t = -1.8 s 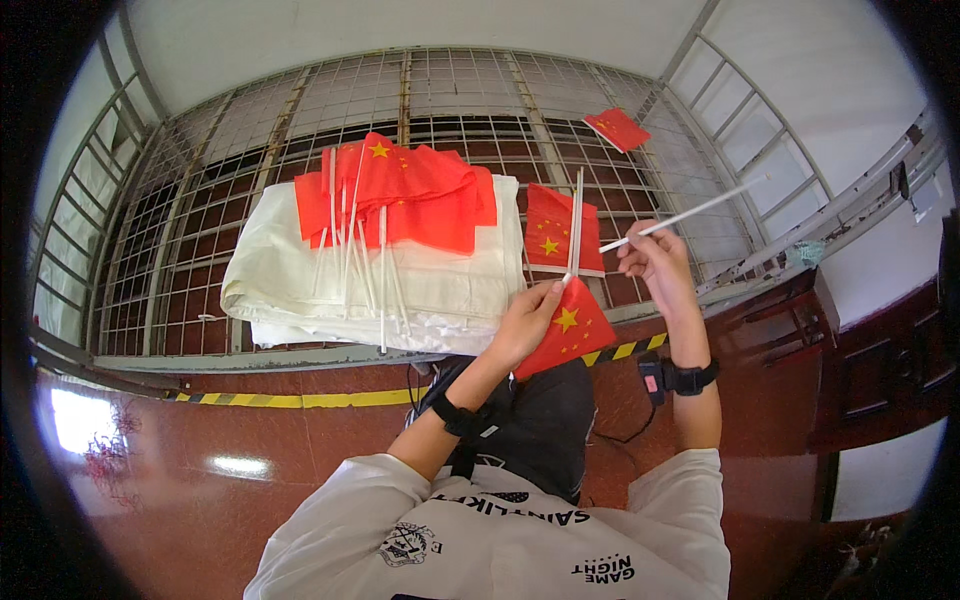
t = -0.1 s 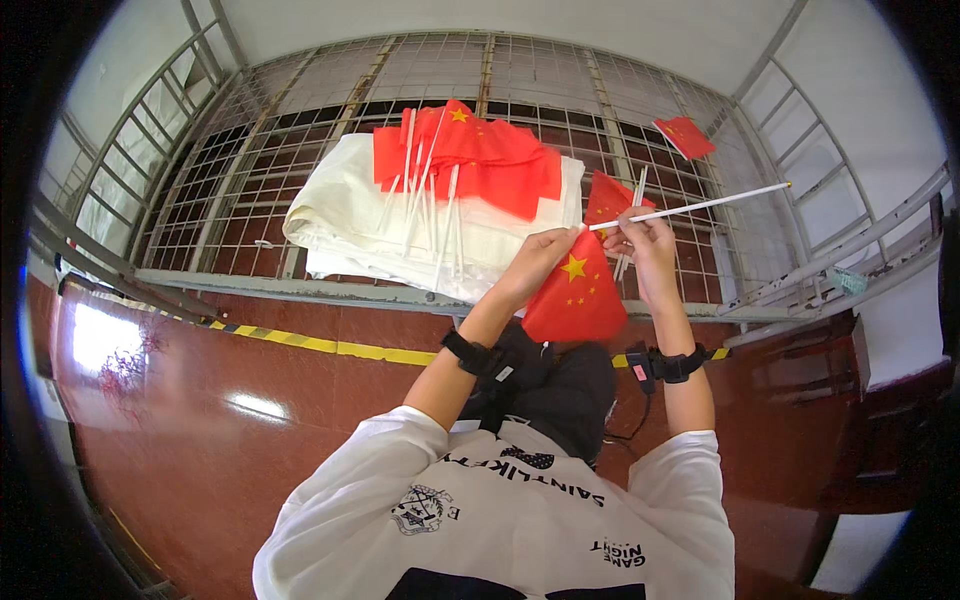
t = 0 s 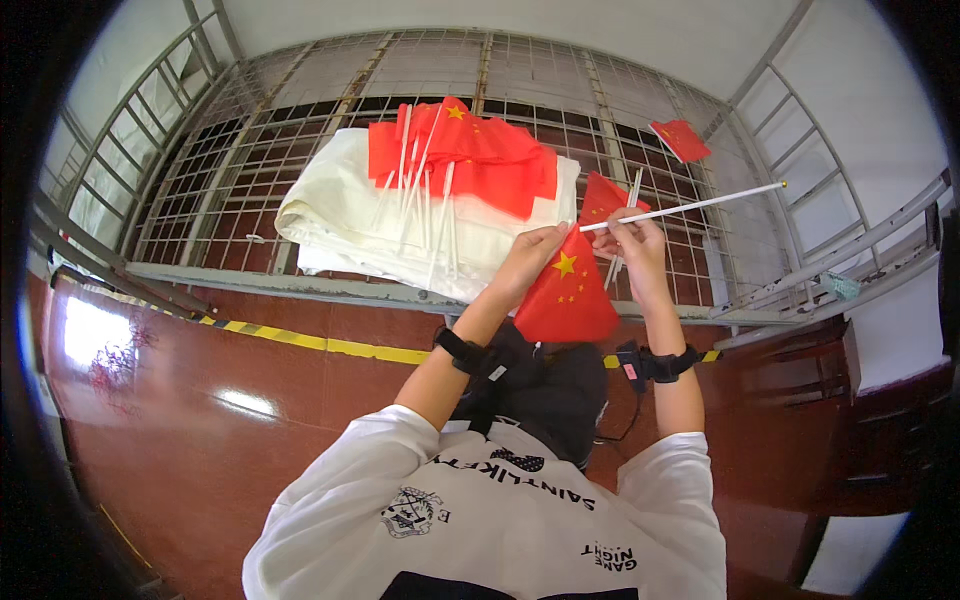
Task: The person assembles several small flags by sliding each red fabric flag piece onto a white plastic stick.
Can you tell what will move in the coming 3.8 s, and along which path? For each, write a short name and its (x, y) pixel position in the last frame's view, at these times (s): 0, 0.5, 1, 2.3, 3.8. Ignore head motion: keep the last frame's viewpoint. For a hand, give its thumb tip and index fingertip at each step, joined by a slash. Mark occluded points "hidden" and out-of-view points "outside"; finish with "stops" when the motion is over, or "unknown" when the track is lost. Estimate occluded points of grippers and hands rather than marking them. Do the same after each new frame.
red fabric flag: (569, 294) (570, 298) (568, 303) (619, 325) (448, 126)
white plastic stick: (682, 207) (682, 213) (654, 171) (685, 268) (424, 136)
left hand: (569, 228)/(583, 243) (570, 235)/(577, 258) (582, 246)/(580, 274) (638, 296)/(638, 304) (436, 191)/(424, 161)
right hand: (617, 220)/(613, 220) (612, 220)/(609, 217) (605, 215)/(604, 223) (748, 221)/(781, 187) (683, 208)/(691, 200)

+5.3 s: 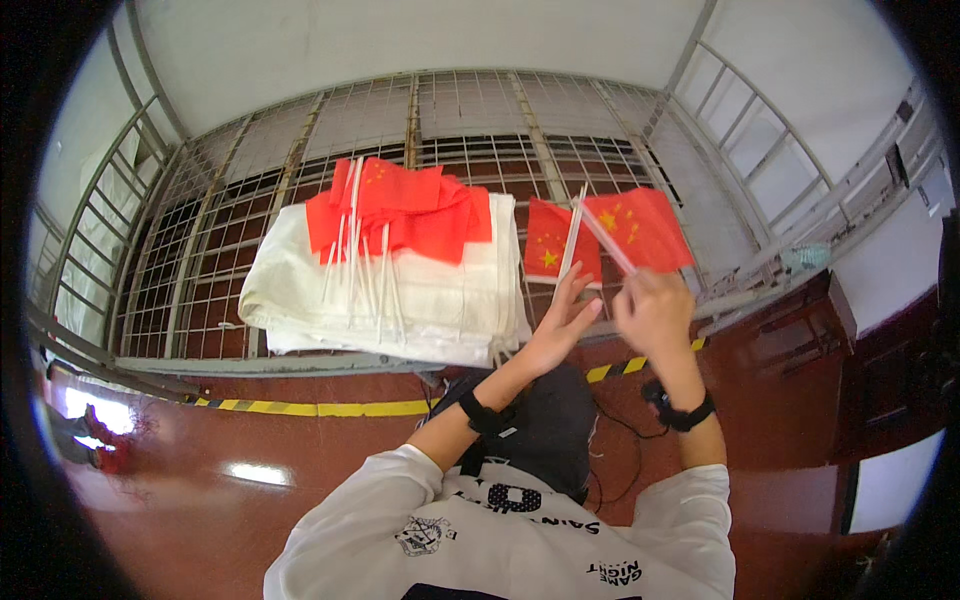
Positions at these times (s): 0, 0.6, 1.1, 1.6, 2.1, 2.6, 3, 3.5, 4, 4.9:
red fabric flag: (638, 229) (572, 339) (542, 336) (545, 346) (557, 347) (542, 377) (546, 379) (550, 389) (561, 394) (604, 336)
white plastic stick: hidden hidden (575, 235) (584, 236) (681, 283) (686, 293) (691, 295) (674, 286) (676, 321) (588, 301)
left hand: (595, 301)/(581, 264) (558, 328)/(555, 310) (514, 309)/(524, 312) (528, 308)/(532, 301) (553, 323)/(562, 317) (558, 326)/(570, 323) (569, 332)/(576, 335) (578, 350)/(587, 347) (582, 359)/(587, 357) (534, 341)/(546, 321)
right hand: (629, 287)/(635, 291) (530, 393)/(537, 385) (580, 251)/(590, 265) (582, 251)/(586, 262) (636, 287)/(630, 289) (637, 297)/(634, 298) (641, 303)/(639, 304) (617, 320)/(619, 324) (725, 275)/(778, 243) (635, 285)/(636, 267)

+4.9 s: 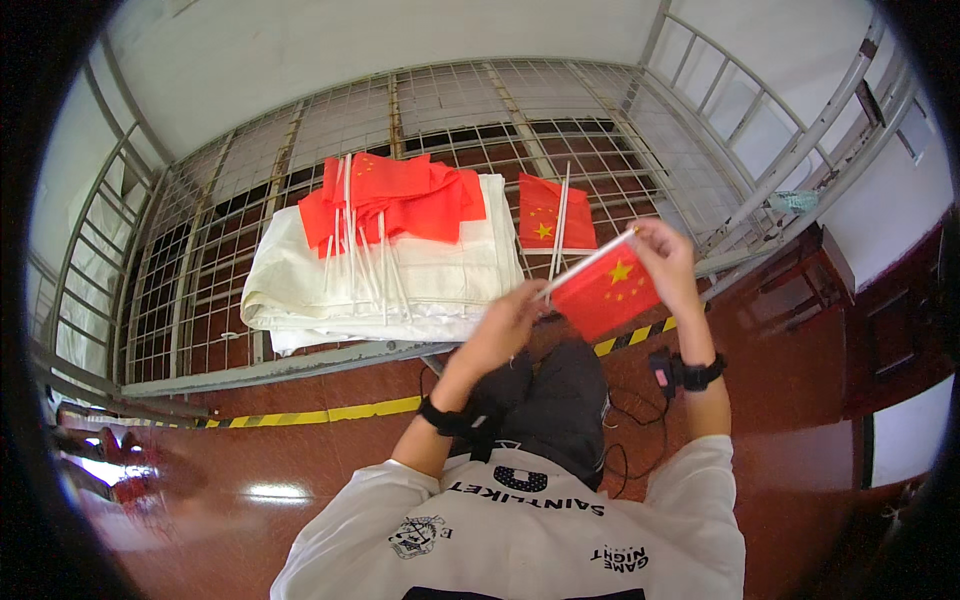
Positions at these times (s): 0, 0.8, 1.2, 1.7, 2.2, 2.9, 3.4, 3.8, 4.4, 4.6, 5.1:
red fabric flag: (606, 289) (392, 194) (392, 194) (392, 194) (392, 194) hidden hidden hidden hidden hidden hidden
red fabric flag: (555, 214) (555, 214) (555, 214) (555, 214) (554, 208) (588, 319) (598, 395) (580, 416) (574, 435) stops
white plastic stick: hidden (562, 235) (568, 226) (534, 241) (521, 223) (653, 206) (727, 334) (704, 386) (690, 394) stops
white plastic stick: hidden hidden (572, 197) (618, 228) stops
left hand: (538, 308)/(547, 287) (406, 255)/(396, 240) (573, 279)/(572, 283) (553, 274)/(552, 279) (544, 256)/(552, 265) (583, 313)/(588, 301) (610, 360)/(611, 355) (608, 385)/(595, 381) (598, 392)/(589, 391) (599, 392)/(582, 393) (606, 396)/(579, 398)
right hand: (630, 241)/(628, 224) (556, 228)/(566, 237) (565, 223)/(568, 236) (608, 236)/(623, 253) (586, 256)/(587, 248) (640, 326)/(654, 293) (743, 316)/(723, 328) (720, 373)/(701, 380) (710, 379)/(691, 387) stops

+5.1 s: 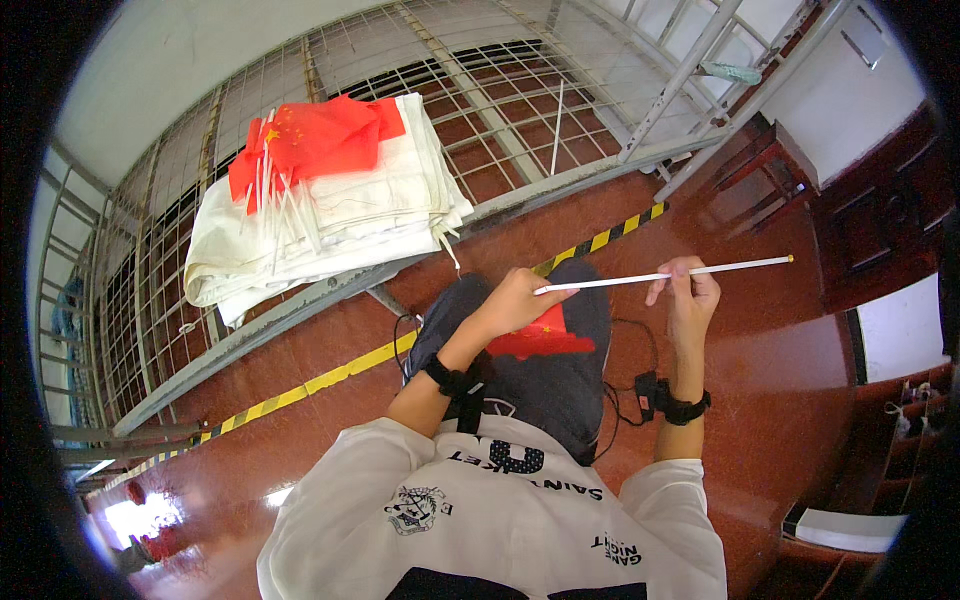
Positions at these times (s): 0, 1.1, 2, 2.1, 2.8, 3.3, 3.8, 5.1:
red fabric flag: (542, 334) (545, 323) (346, 82) (311, 125) hidden hidden hidden hidden
white plastic stick: (666, 276) (503, 295) (288, 132) (280, 169) hidden hidden hidden hidden
pile of red flags on sticks: (310, 147) (310, 147) (310, 147) (310, 147) (325, 145) (347, 143) (355, 147) (355, 147)
small bunch of red flags on sticks: hidden hidden hidden hidden hidden (415, 115) (423, 83) (519, 110)
left hand: (571, 292)/(543, 301) (567, 291)/(568, 279) (300, 104)/(297, 90) (287, 127)/(266, 108) (330, 203)/(300, 182) (363, 210)/(337, 182) (343, 199)/(327, 210) (491, 225)/(475, 214)
right hand: (679, 258)/(664, 270) (561, 287)/(556, 228) (582, 191)/(574, 189) (588, 209)/(582, 209) (360, 202)/(366, 196) (416, 141)/(419, 153) (450, 136)/(435, 143) (505, 184)/(488, 188)

